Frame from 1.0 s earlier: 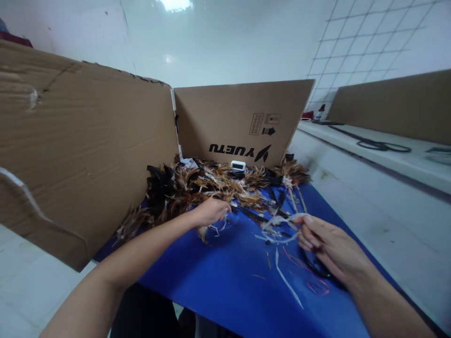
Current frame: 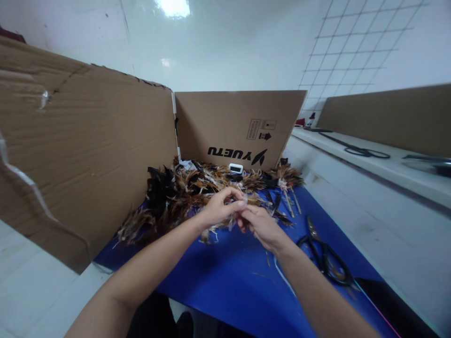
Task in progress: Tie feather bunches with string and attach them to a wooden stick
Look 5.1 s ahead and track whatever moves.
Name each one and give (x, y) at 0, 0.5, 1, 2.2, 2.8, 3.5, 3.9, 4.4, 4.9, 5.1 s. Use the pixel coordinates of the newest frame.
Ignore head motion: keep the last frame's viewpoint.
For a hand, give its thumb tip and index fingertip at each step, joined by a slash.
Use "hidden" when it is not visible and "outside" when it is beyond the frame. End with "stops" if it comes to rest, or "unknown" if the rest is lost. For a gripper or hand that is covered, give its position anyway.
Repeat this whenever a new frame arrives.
white string: (236, 211) (256, 207) (290, 195) (308, 216) stops
pile of brown and black feathers: (185, 195) (185, 195) (185, 195) (191, 195) (191, 197) (194, 195) (193, 195) (188, 194) (184, 191) (182, 193)
left hand: (244, 206)/(243, 202) (233, 217)/(233, 226) (221, 224)/(223, 225) (194, 212)/(201, 203) (192, 215)/(198, 201) (193, 215)/(200, 200) (193, 216)/(200, 201) (194, 212)/(199, 200) stops
right hand: (237, 206)/(236, 217) (277, 189)/(276, 199) (349, 166)/(342, 174) (219, 221)/(215, 210) (238, 193)/(237, 195) (237, 192)/(231, 187) (230, 188)/(228, 191) (226, 191)/(225, 195) (241, 190)/(242, 192) (248, 195)/(250, 197)

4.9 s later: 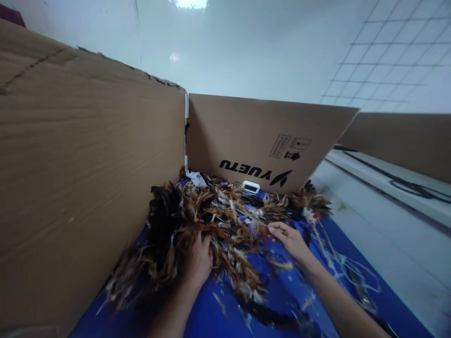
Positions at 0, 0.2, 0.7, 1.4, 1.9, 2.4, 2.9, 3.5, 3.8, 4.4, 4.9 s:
wooden stick with feather head: (275, 207) (275, 207) (275, 207) (277, 205) (304, 217) (353, 209) (329, 209) (260, 225) stops
small brown feather bunch: (271, 246) (275, 252) (289, 266) (282, 264) stops
left hand: (207, 249)/(212, 233) (208, 249)/(211, 235) (208, 248)/(211, 235) (206, 248)/(212, 234) (214, 246)/(217, 234) (214, 247)/(220, 239) (219, 246)/(223, 243) (238, 264)/(242, 266) (241, 268)/(243, 268) (244, 275)/(241, 276) (246, 277)/(241, 277)
right hand: (268, 229)/(268, 229) (281, 241)/(280, 241) (304, 263)/(304, 262) (263, 212)/(258, 211) (288, 223)/(285, 220) (338, 211)/(331, 205) (324, 221)/(311, 214) (274, 237)/(265, 226) (267, 238)/(266, 236) (254, 237)/(253, 240) (254, 238)/(251, 240)

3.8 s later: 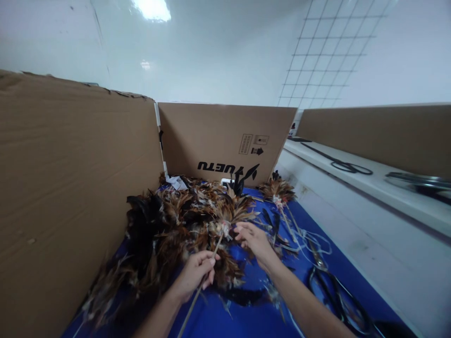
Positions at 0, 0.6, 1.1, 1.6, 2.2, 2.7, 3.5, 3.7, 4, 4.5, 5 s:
wooden stick with feather head: (230, 218) (230, 217) (230, 217) (268, 192) (267, 188) (257, 191) stops
left hand: (216, 258)/(220, 258) (220, 264)/(219, 266) (222, 266)/(219, 267) (213, 253)/(219, 258) (219, 260)/(218, 263) (220, 263)/(218, 266) (220, 265)/(221, 268) (220, 265)/(220, 267) (220, 266)/(221, 268) (215, 260)/(212, 242) (221, 272)/(223, 280)
right hand: (238, 227)/(238, 226) (227, 229)/(227, 232) (227, 229)/(226, 232) (258, 199)/(257, 199) (247, 183)/(246, 183) (225, 200)/(225, 196) (228, 206)/(228, 207) (221, 205)/(221, 205) (229, 200)/(231, 206) (232, 252)/(230, 256) (240, 288)/(239, 293)

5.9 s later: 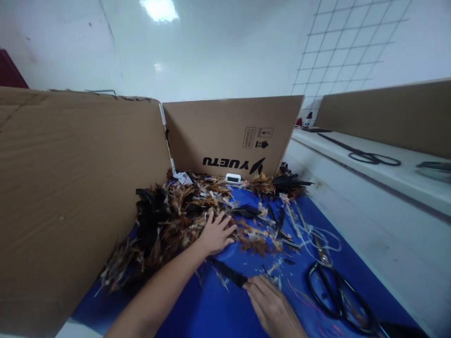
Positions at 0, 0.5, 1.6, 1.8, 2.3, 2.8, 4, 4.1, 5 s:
pile of brown and black feathers: (180, 223) (162, 207) (167, 214) stops
short thin wooden stick: hidden hidden hidden (238, 183) (244, 191) (224, 212) (253, 259) (251, 258) (249, 264)
left hand: (234, 242)/(236, 227) (191, 215)/(194, 208) (234, 193)/(231, 192) (236, 186)/(236, 189) (242, 201)/(238, 195) (228, 219)/(223, 217) (244, 265)/(247, 263) (239, 260)/(243, 258) (199, 228)/(201, 227)

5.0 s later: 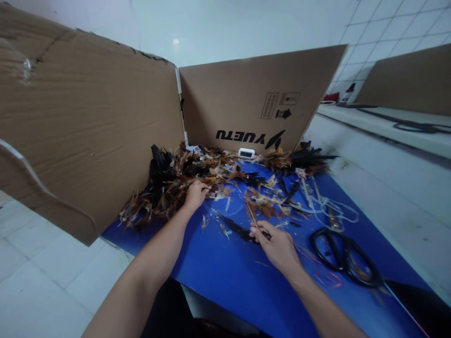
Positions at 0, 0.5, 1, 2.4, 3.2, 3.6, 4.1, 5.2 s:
short thin wooden stick: (253, 217) (258, 215) (263, 217) (275, 215) (283, 217) (263, 235) (263, 234) (268, 232)
small piece of red and white string: (209, 191) (232, 195) (252, 222) (253, 221) (256, 221) (248, 225) (250, 228) (254, 227)
left hand: (207, 189)/(209, 189) (232, 198)/(234, 200) (251, 222)/(247, 228) (247, 221)/(245, 227) (245, 222)/(244, 227) (245, 225)/(246, 230) stops
right hand: (253, 227)/(250, 227) (255, 222)/(254, 222) (257, 217)/(261, 228) (268, 215)/(268, 222) (271, 215)/(272, 215) (257, 230)/(249, 227) (259, 231)/(254, 231) (263, 228)/(255, 226)

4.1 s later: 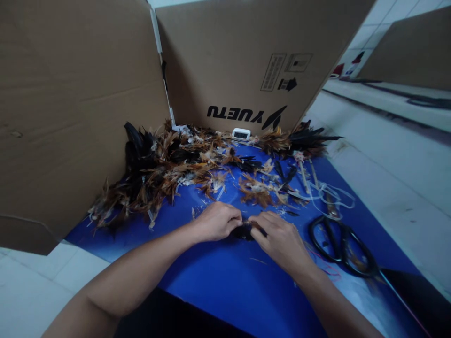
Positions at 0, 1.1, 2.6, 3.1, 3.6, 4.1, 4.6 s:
short thin wooden stick: (259, 228) (265, 227) (264, 229) (269, 229) (274, 227) (283, 222) (279, 221)
small piece of red and white string: (245, 222) (250, 221) (249, 223) (250, 222) (249, 219) (263, 218) (263, 220)
left hand: (242, 222)/(242, 227) (243, 220)/(243, 225) (245, 222)/(246, 226) (244, 219)/(245, 223) (244, 217)/(243, 221) (240, 213)/(240, 218) (234, 208)/(237, 208)
right hand: (256, 225)/(249, 225) (260, 222)/(250, 219) (255, 225)/(248, 225) (258, 224)/(252, 224) (260, 222)/(254, 222) (269, 217)/(265, 219) (268, 215)/(262, 212)

